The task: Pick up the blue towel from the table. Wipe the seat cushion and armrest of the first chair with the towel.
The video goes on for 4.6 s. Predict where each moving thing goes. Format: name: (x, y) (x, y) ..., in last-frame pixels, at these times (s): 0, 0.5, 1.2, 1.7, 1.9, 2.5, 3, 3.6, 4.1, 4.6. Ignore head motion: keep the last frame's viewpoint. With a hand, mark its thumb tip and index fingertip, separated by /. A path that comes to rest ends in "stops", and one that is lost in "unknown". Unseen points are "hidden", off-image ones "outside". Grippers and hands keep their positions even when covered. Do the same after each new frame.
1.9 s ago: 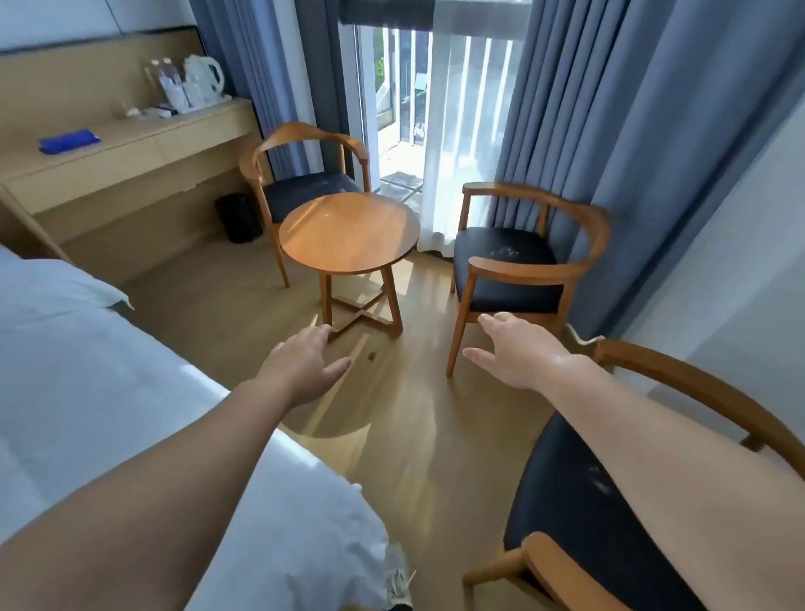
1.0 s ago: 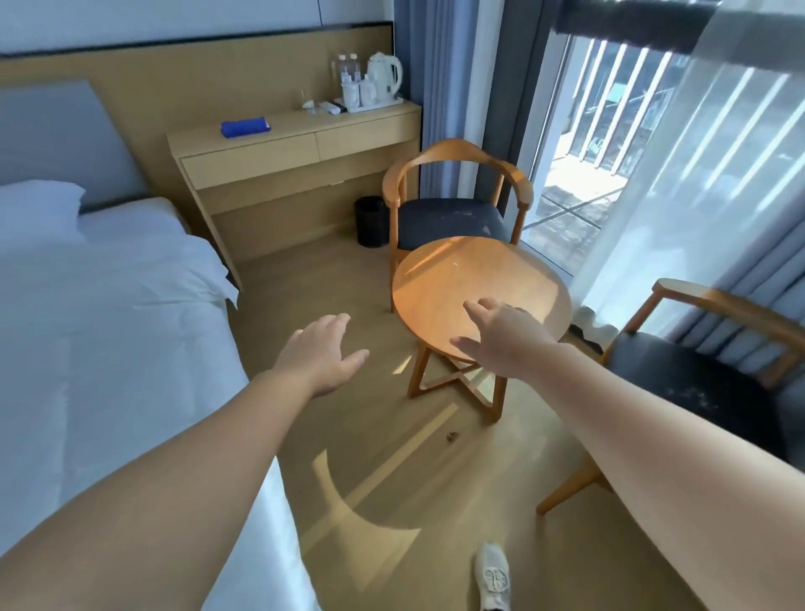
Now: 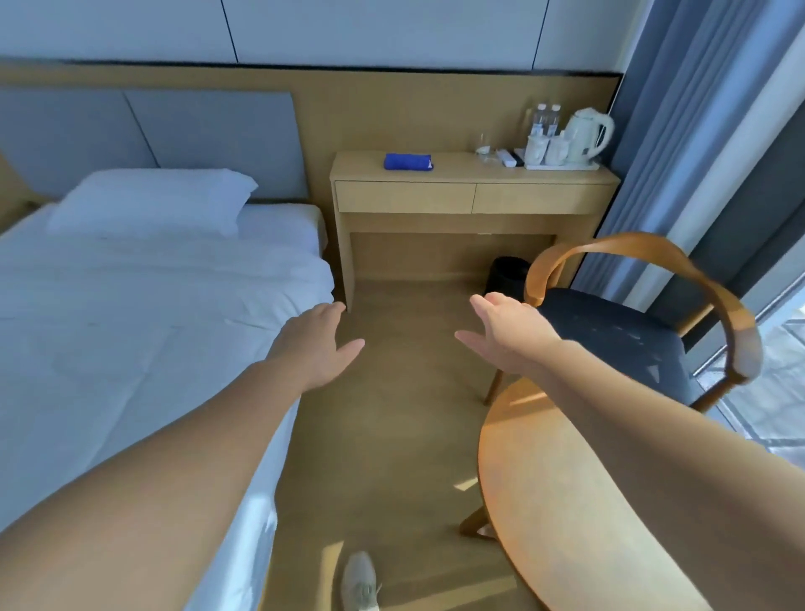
blue towel: (409, 161) (409, 161) (409, 161) (409, 161) (409, 161) (409, 160) (410, 168) (430, 128) (469, 117) (514, 166)
left hand: (362, 339)/(341, 306) (348, 223)/(337, 203) (386, 156)/(376, 145) (384, 136)/(378, 127) (386, 135)/(381, 128) (401, 150)/(400, 144) (403, 160)/(403, 155) (421, 114)/(421, 110) (464, 99)/(463, 94) (514, 140)/(514, 132)
right hand: (456, 332)/(474, 313) (408, 215)/(424, 200) (432, 158)/(441, 150) (418, 141)/(426, 137) (413, 137)/(422, 134) (418, 156)/(417, 151) (419, 164)/(418, 153) (438, 123)/(444, 111) (476, 113)/(486, 100) (520, 164)/(527, 160)

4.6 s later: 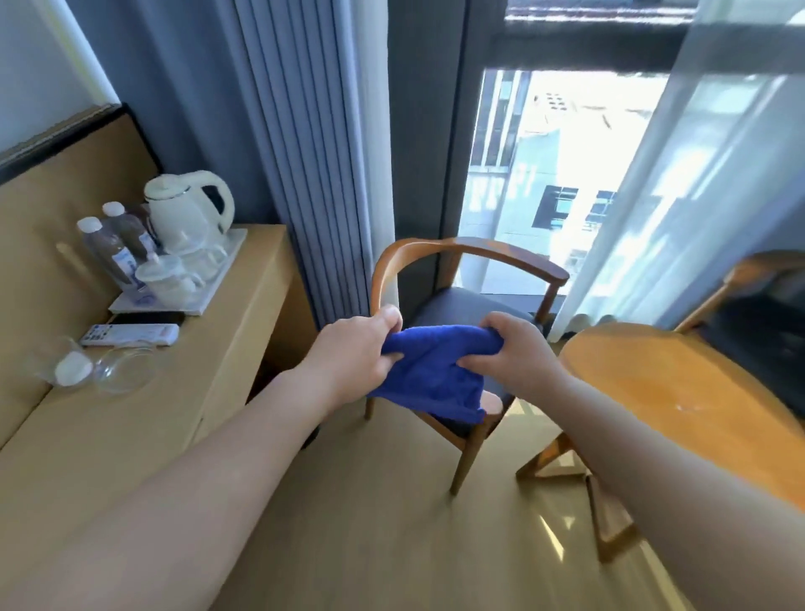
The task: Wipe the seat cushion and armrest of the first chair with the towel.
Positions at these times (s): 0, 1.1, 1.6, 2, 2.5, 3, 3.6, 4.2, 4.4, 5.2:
blue towel: (434, 367) (474, 293) (441, 294) (425, 304) (439, 346) (432, 343) (428, 362) (440, 377) (440, 377) (433, 380)
left hand: (403, 343)/(400, 337) (449, 275)/(448, 268) (406, 279)/(406, 278) (394, 318)/(380, 307) (394, 331)/(378, 321) stops
right hand: (461, 358)/(469, 345) (487, 290)/(486, 280) (454, 287)/(456, 284) (446, 297)/(447, 295) (443, 368)/(426, 344) (409, 341)/(404, 341) (415, 384)/(400, 374) (442, 398)/(423, 399) (441, 395)/(422, 397) (436, 392)/(411, 379)

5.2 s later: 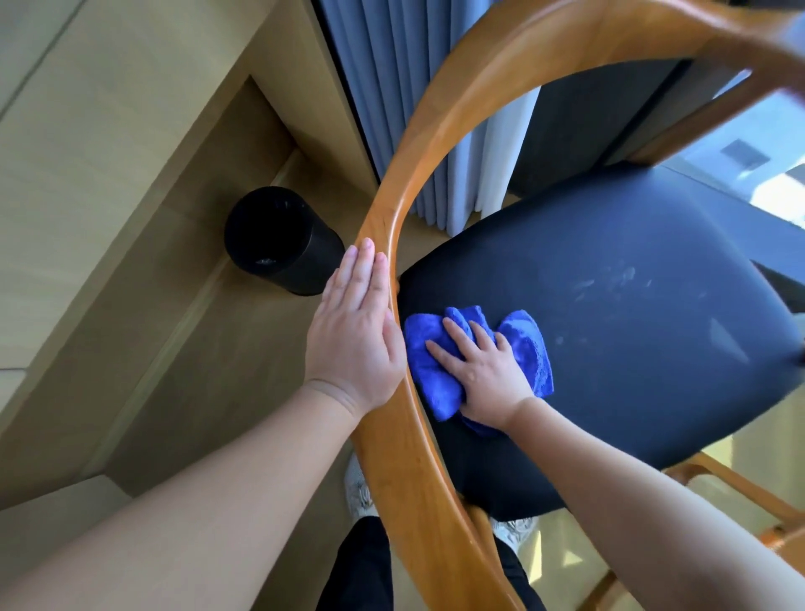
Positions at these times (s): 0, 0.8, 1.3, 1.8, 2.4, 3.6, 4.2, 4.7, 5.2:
blue towel: (479, 359) (507, 376) (537, 319) (503, 447) (545, 421) (525, 463) (543, 454) (605, 428) (639, 417)
left hand: (387, 303)/(380, 253) (405, 313)/(393, 263) (409, 318)/(393, 262) (415, 326)/(413, 277) (433, 344)/(429, 327) (437, 347)/(442, 325) (466, 357)/(444, 355) (513, 401)/(543, 354) (507, 416)/(537, 354)
right hand: (459, 402)/(433, 349) (504, 403)/(474, 369) (486, 327)/(505, 276) (483, 488)/(464, 439) (555, 446)/(522, 397) (469, 490)/(490, 445) (506, 466)/(508, 437) (569, 434)/(573, 405) (603, 433)/(605, 401)

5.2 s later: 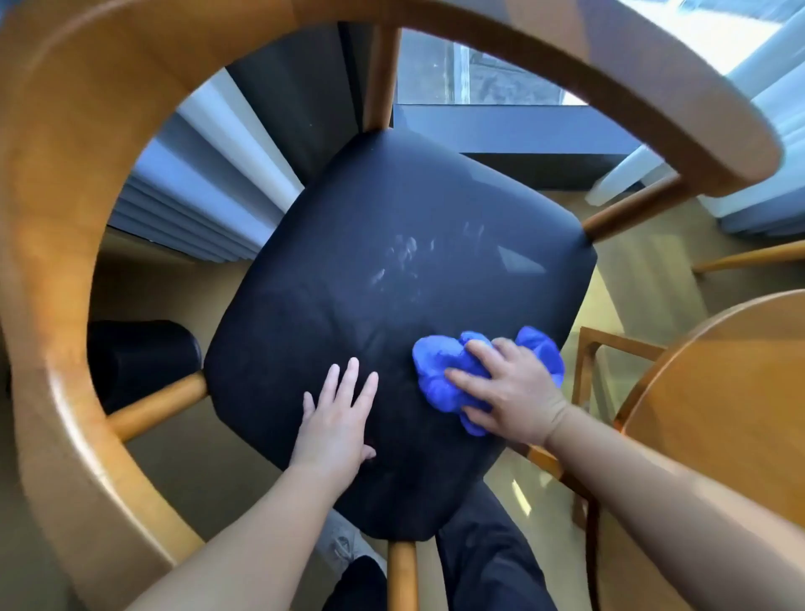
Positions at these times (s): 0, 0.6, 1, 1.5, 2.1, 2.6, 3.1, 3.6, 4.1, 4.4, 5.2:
blue towel: (484, 374) (557, 247) (527, 292) (475, 364) (339, 284) (314, 273) (465, 304) (466, 285) (329, 213) (357, 223) (466, 237)
left hand: (375, 445)/(371, 368) (377, 442)/(372, 366) (376, 441)/(372, 365) (354, 440)/(327, 358) (352, 441)/(330, 361) (351, 442)/(328, 360) (356, 433)/(327, 354) (358, 415)/(334, 340) (356, 418)/(337, 342) (356, 417)/(335, 340) (351, 368)/(328, 295)
right hand: (462, 409)/(451, 376) (522, 235)/(537, 202) (493, 292)/(505, 258) (441, 379)/(446, 350) (299, 313)/(301, 291) (276, 302)/(271, 277) (438, 330)/(433, 299) (423, 293)/(432, 267) (271, 219)/(279, 203) (324, 240)/(325, 218) (422, 239)/(436, 219)

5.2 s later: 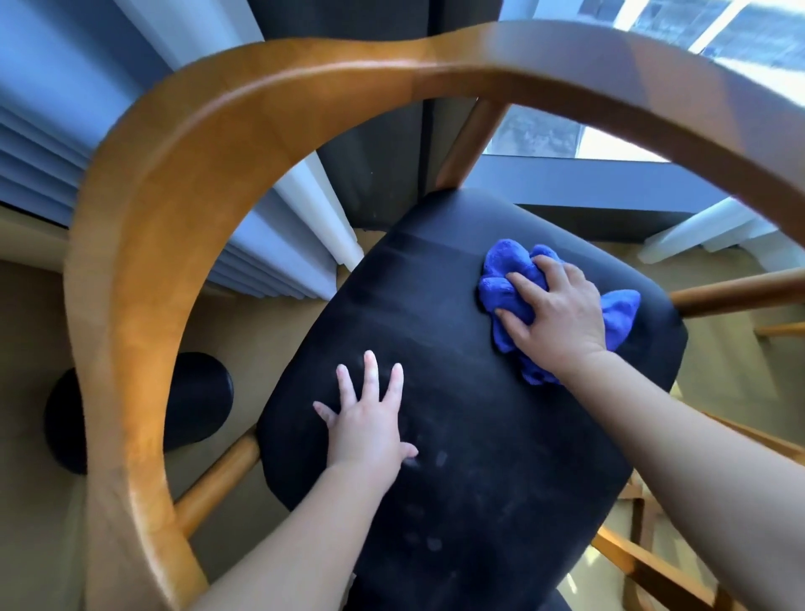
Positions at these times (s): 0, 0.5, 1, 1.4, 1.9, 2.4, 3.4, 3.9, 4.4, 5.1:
blue towel: (551, 309) (476, 252) (487, 245) (643, 314) (542, 246) (539, 252) (569, 386) (452, 531) (398, 406) outside
left hand: (417, 442)/(395, 359) (415, 443)/(396, 361) (416, 444)/(394, 360) (417, 444)/(396, 360) (415, 444)/(394, 360) (417, 444)/(394, 360) (293, 575)/(287, 578) outside outside outside
right hand: (502, 308)/(514, 284) (426, 251)/(439, 227) (456, 250)/(462, 231) (615, 307)/(632, 278) (500, 232)/(516, 225) (509, 250)/(515, 224) (528, 390)/(538, 353) (439, 604)/(419, 562) (362, 446)/(368, 417) outside

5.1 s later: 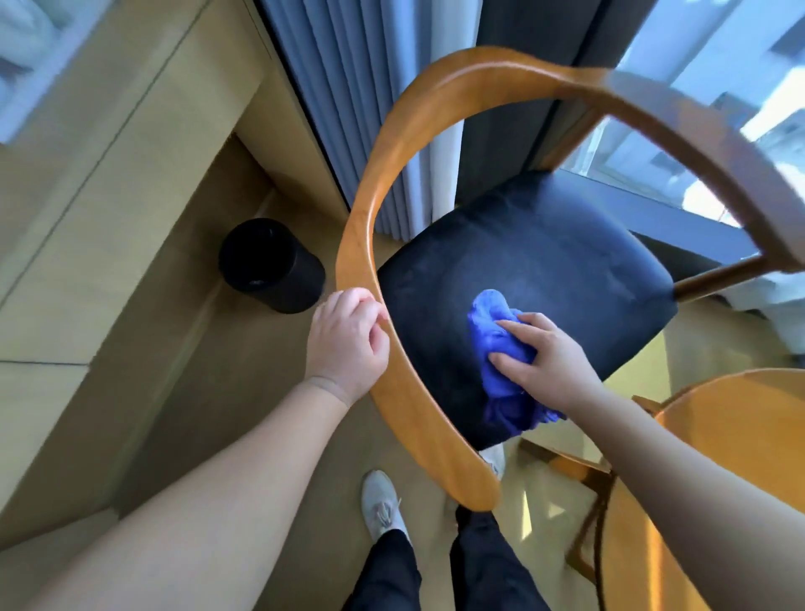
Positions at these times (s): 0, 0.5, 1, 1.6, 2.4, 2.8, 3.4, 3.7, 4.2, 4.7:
blue towel: (508, 360) (442, 463) (395, 413) (365, 340) (357, 221) (382, 169) (420, 89) (424, 101) (485, 79) (580, 100)
left hand: (378, 323)/(382, 319) (285, 447)/(297, 435) (269, 425)/(276, 418) (265, 372)/(271, 365) (258, 285)/(262, 276) (282, 267)/(290, 257) (341, 230)/(346, 224) (362, 207)/(361, 198) (375, 229)/(364, 191) (380, 225)/(370, 183)
right hand: (492, 357)/(493, 327) (414, 495)/(467, 428) (372, 402)/(421, 347) (344, 312)/(395, 272) (346, 185)/(411, 172) (368, 130)/(439, 130) (411, 119)/(451, 32) (404, 150)/(393, 93) (457, 88)/(466, 52) (540, 94)/(563, 68)

